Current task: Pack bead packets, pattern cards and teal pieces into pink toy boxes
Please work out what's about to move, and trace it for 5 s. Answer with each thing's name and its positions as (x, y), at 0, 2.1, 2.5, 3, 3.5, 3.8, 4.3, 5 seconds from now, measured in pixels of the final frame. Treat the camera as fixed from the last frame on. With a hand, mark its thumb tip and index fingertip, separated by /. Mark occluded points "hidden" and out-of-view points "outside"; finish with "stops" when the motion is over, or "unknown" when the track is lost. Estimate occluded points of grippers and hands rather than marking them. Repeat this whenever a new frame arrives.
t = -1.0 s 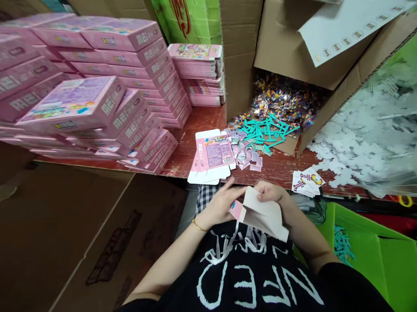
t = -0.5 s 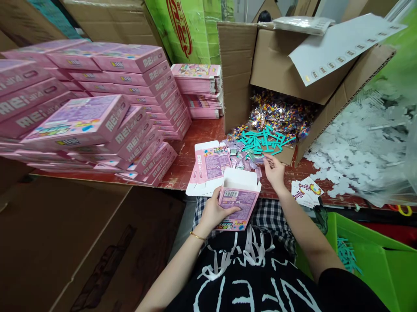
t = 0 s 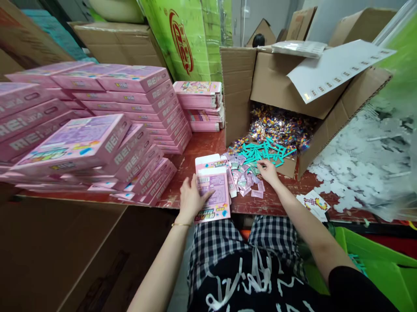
pink toy box: (212, 194) (213, 192) (213, 192) (213, 192) (213, 192) (213, 192) (217, 196) (241, 248)
clear packet of colorful beads: hidden (252, 208) (259, 218) (249, 226) (245, 215) (243, 210) (240, 200) hidden
white pattern card: hidden (354, 153) (261, 201) (249, 204) (247, 207) (244, 209) (246, 185) (245, 205)
teal plastic piece: hidden hidden hidden hidden (252, 207) (246, 214) (246, 194) (249, 212)
left hand: (214, 189)/(197, 174) (255, 208)/(251, 205) (261, 209)/(256, 204) (252, 209)/(247, 203) (255, 216)/(250, 202) (251, 221)/(245, 206) (218, 193)/(206, 182) (241, 233)/(232, 221)
right hand: (258, 161)/(256, 161) (354, 152)/(357, 152) (266, 205)/(269, 199) (275, 167)/(268, 161) (253, 201)/(253, 190) (250, 209)/(247, 197) (250, 189)/(249, 184) (252, 205)/(250, 186)

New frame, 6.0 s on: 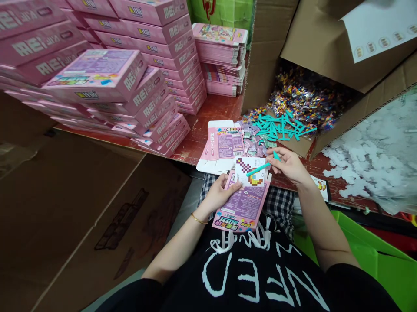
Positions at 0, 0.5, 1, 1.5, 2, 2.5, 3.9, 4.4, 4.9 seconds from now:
pink toy box: (242, 203) (244, 202) (243, 203) (241, 203) (244, 200) (247, 196) (251, 209) (249, 208) (213, 135)
white pattern card: (251, 172) (253, 171) (255, 162) (252, 171) (248, 183) (242, 197) hidden hidden hidden
teal plastic piece: (259, 169) (257, 174) (261, 164) (261, 171) (261, 179) (266, 186) hidden hidden hidden
left hand: (241, 184)/(236, 180) (246, 187)/(237, 180) (245, 187)/(238, 182) (238, 182)/(234, 183) (241, 191)/(233, 183) (243, 210)/(231, 194) (244, 178)/(242, 176) (246, 185)/(238, 174) (200, 166)/(199, 163)
right hand: (266, 160)/(265, 154) (257, 169)/(257, 162) (260, 161)/(261, 151) (254, 178)/(260, 186) (261, 172)/(257, 165) (279, 202)/(260, 197) (263, 178)/(260, 175) (259, 190)/(257, 181) (256, 146)/(258, 134)

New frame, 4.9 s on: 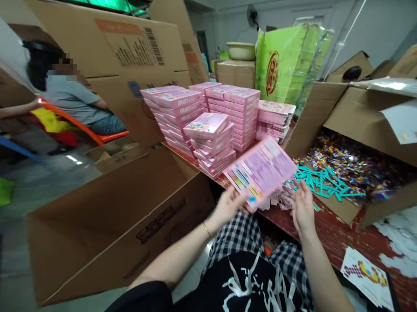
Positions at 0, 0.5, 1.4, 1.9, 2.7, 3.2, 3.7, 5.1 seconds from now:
pink toy box: (261, 172) (207, 117) stops
pink toy box: (266, 199) (258, 183) (268, 201) (277, 242) (282, 252) (286, 214) (274, 231) (250, 190)
left hand: (250, 192)/(247, 190) (195, 119)/(198, 131) (269, 205)/(267, 200) (280, 215)/(273, 202) (288, 225)/(281, 216) (270, 196)/(260, 185) (276, 234)/(268, 202) (289, 197)/(296, 206)
right hand: (296, 191)/(299, 180) (271, 192)/(271, 193) (272, 182)/(274, 184) (299, 216)/(295, 218) (305, 226)/(302, 225) (324, 238)/(315, 232) (297, 209)/(298, 210) (318, 209)/(321, 192)

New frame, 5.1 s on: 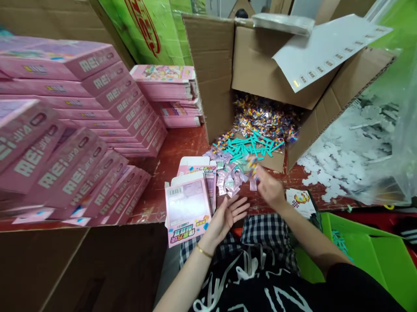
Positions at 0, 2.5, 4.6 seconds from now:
clear packet of colorful beads: (250, 166) (249, 216) hidden
left hand: (229, 196)/(240, 196) (248, 211)/(248, 205) unknown

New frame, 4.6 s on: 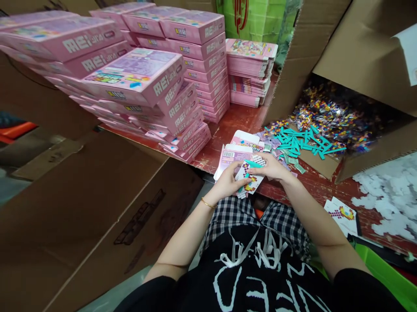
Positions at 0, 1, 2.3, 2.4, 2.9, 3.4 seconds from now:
pink toy box: (231, 160) (237, 170) (267, 231) (267, 232) (263, 227) (262, 232)
white pattern card: (250, 178) (257, 179) (276, 201) (278, 207) hidden hidden
teal plastic piece: (255, 165) (256, 177) (279, 206) hidden hidden hidden
right hand: (247, 172)/(248, 162) (261, 172)/(262, 165) (288, 204)/(282, 203) (289, 206)/(280, 206) (285, 200)/(282, 184) (278, 206)/(283, 193)

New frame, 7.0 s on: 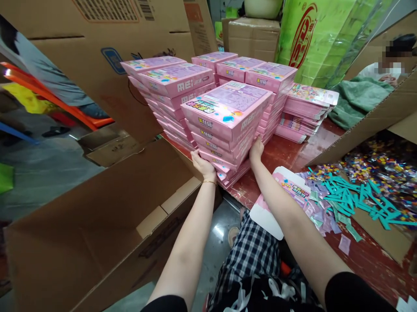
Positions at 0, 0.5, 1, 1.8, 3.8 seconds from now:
pink toy box: (225, 127) (227, 128) (229, 122) (232, 131) (196, 109)
pink toy box: (228, 106) (231, 106) (232, 104) (233, 111) (199, 88)
stack of pink boxes: (227, 149) (229, 150) (228, 145) (230, 153) (206, 132)
right hand: (262, 134)/(252, 142) (264, 144)/(253, 144) (256, 144)/(265, 133) (250, 158)/(256, 159) (286, 190)/(288, 184)

